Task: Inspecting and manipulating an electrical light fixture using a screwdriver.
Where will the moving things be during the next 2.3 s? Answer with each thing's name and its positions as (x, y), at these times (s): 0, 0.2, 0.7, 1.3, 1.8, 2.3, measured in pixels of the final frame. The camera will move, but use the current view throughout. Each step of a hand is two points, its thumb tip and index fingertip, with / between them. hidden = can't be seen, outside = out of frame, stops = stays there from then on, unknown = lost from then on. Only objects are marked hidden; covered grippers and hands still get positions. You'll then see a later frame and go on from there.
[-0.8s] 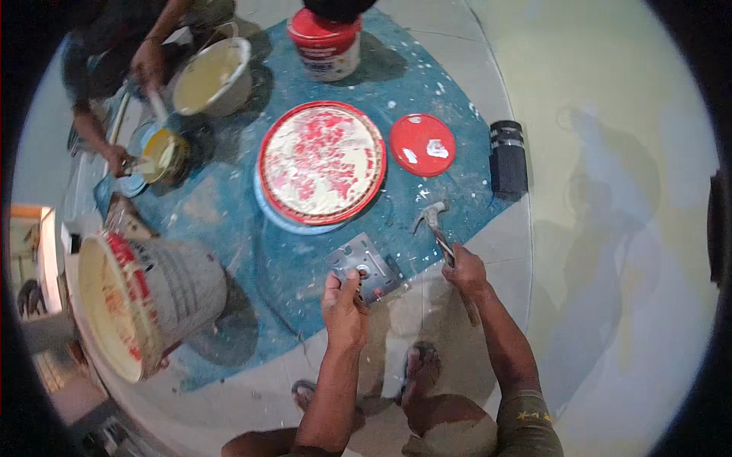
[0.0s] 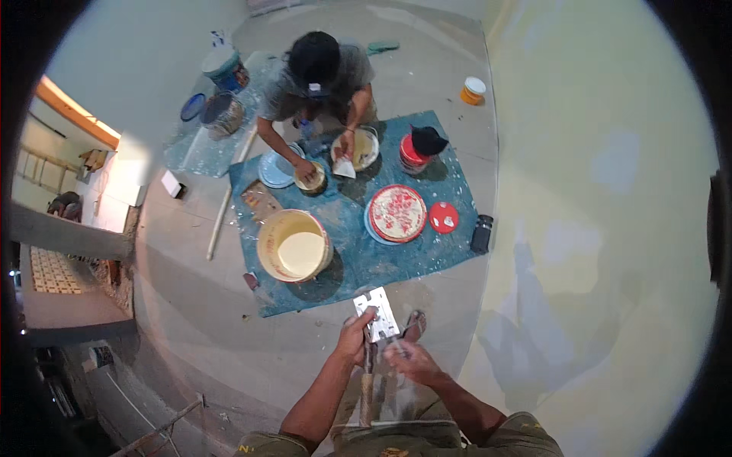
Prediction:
square metal fixture plate: (376, 314) (346, 294) (351, 345) (433, 323) (422, 307) (380, 309)
claw hammer with wooden handle: (367, 377) (349, 361) (337, 344) (418, 319) (412, 307) (384, 324)
small clear-handled screwdriver: (403, 351) (433, 348) (470, 300) (469, 232) (465, 232) hidden
left hand: (372, 310)/(379, 312) (339, 300)/(343, 303) (346, 339)/(341, 342) (428, 320)/(424, 317) (422, 304)/(421, 309) (374, 305)/(379, 307)
right hand: (395, 353)/(393, 351) (440, 352)/(439, 350) (460, 308)/(462, 306) (465, 245)/(470, 242) (480, 246)/(489, 244) (388, 338)/(379, 330)

